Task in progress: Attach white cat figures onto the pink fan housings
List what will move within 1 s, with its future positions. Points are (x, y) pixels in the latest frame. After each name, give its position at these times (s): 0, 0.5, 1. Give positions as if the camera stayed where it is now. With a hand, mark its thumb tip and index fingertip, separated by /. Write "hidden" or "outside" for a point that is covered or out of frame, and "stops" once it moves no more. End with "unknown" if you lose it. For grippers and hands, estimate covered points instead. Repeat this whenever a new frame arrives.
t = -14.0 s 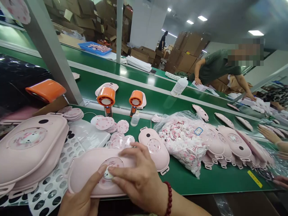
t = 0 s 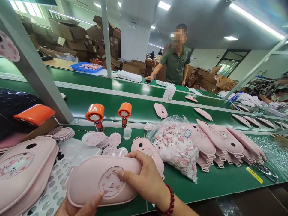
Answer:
pink oval fan housing: (106, 180) (96, 174) (89, 172)
right hand: (116, 179)/(122, 163) (125, 147)/(132, 133) (123, 146)/(122, 135)

